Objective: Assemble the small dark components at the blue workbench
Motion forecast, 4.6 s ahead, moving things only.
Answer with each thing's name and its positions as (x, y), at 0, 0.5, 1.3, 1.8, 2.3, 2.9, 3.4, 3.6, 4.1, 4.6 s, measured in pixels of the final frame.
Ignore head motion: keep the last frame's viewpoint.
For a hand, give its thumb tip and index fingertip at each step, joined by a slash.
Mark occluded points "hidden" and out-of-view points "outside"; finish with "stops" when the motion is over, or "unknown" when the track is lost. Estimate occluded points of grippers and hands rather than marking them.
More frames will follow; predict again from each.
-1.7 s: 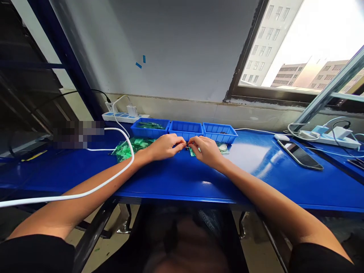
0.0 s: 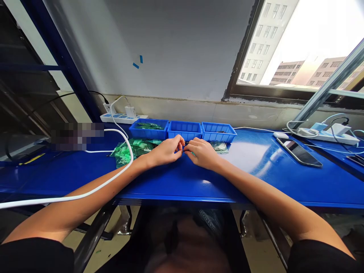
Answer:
left hand: (181, 151)/(184, 147) (181, 151)/(180, 157) (183, 145)/(183, 151) (188, 145)/(183, 153) (189, 147)/(188, 152) (188, 144)/(185, 151) (190, 147)/(186, 153) (191, 147)/(186, 153) (185, 148)/(183, 153) (185, 149)/(183, 154)
right hand: (185, 152)/(184, 154) (186, 151)/(183, 151) (186, 148)/(183, 143) (186, 146)/(179, 148) (186, 146)/(181, 149) (184, 149)/(175, 148) (186, 147)/(178, 151) (186, 149)/(179, 153) (183, 153)/(176, 154) (185, 150)/(175, 152)

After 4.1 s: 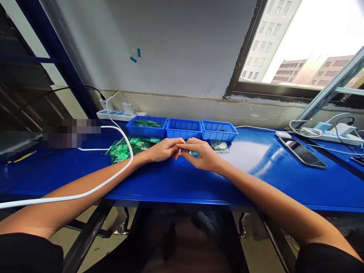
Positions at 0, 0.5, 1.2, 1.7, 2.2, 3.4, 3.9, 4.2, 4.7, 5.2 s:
small dark component with metal tip: (180, 149) (182, 147) (182, 148) (185, 143) (184, 144) (186, 144) (185, 144) stops
right hand: (182, 152)/(174, 153) (184, 149)/(174, 151) (184, 150)/(178, 155) (188, 144)/(186, 146) (186, 144)/(187, 149) (189, 142)/(188, 146) (188, 145)/(186, 145) stops

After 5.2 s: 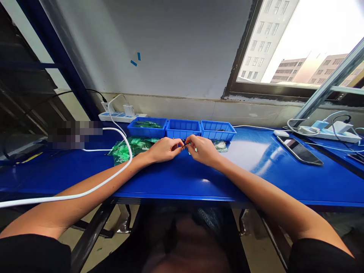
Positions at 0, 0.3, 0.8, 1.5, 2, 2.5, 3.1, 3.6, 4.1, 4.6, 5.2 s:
small dark component with metal tip: (184, 146) (183, 146) (183, 146) (184, 144) (185, 146) (185, 146) (186, 145) (189, 141) (185, 143) (179, 141) (192, 121)
left hand: (183, 149)/(183, 151) (182, 150)/(181, 151) (182, 150)/(181, 152) (182, 151)/(179, 154) (182, 152)/(180, 156) (181, 153)/(180, 157) (183, 152)/(181, 155) (174, 138)/(174, 140) (182, 149)/(181, 151) (175, 143)/(175, 146) (156, 141)/(153, 145)
right hand: (188, 146)/(185, 145) (187, 147)/(184, 146) (186, 147)/(182, 145) (187, 146)/(183, 142) (187, 146)/(186, 147) (188, 146)/(186, 148) (188, 145)/(187, 148) (191, 140)/(190, 145) (188, 144)/(188, 148) (181, 143)/(180, 144) (195, 122)/(197, 128)

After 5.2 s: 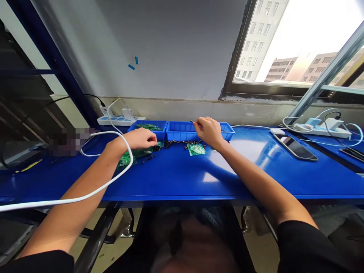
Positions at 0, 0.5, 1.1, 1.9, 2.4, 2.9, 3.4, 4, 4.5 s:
small dark component with metal tip: (192, 122) (197, 128) (194, 133) (177, 149) (185, 135) (185, 141) (184, 142) (180, 149) (179, 149)
left hand: (157, 144)/(154, 148) (159, 147)/(163, 145) (165, 151)/(161, 151) (177, 151)/(173, 155) (173, 152)/(172, 153) (188, 167)/(182, 163) (182, 156)/(178, 158) (180, 154)/(177, 154) (178, 152)/(175, 155)
right hand: (194, 123)/(197, 129) (197, 129)/(198, 131) (194, 134)/(195, 134) (179, 152)/(179, 153) (186, 137)/(186, 140) (186, 141)/(189, 145) (184, 142)/(187, 145) (180, 149)/(183, 154) (182, 150)/(181, 153)

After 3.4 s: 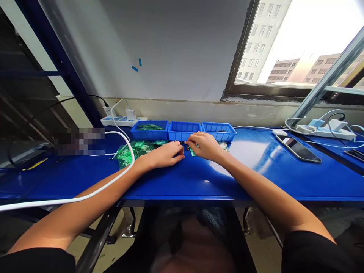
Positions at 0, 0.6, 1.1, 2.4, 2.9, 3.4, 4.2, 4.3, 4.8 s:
small dark component with metal tip: (185, 143) (182, 149) (181, 149) (187, 142) (181, 150) stops
right hand: (186, 142)/(189, 146) (182, 150)/(185, 155) (184, 151)/(183, 153) (188, 141)/(188, 145) (182, 151)/(183, 156) stops

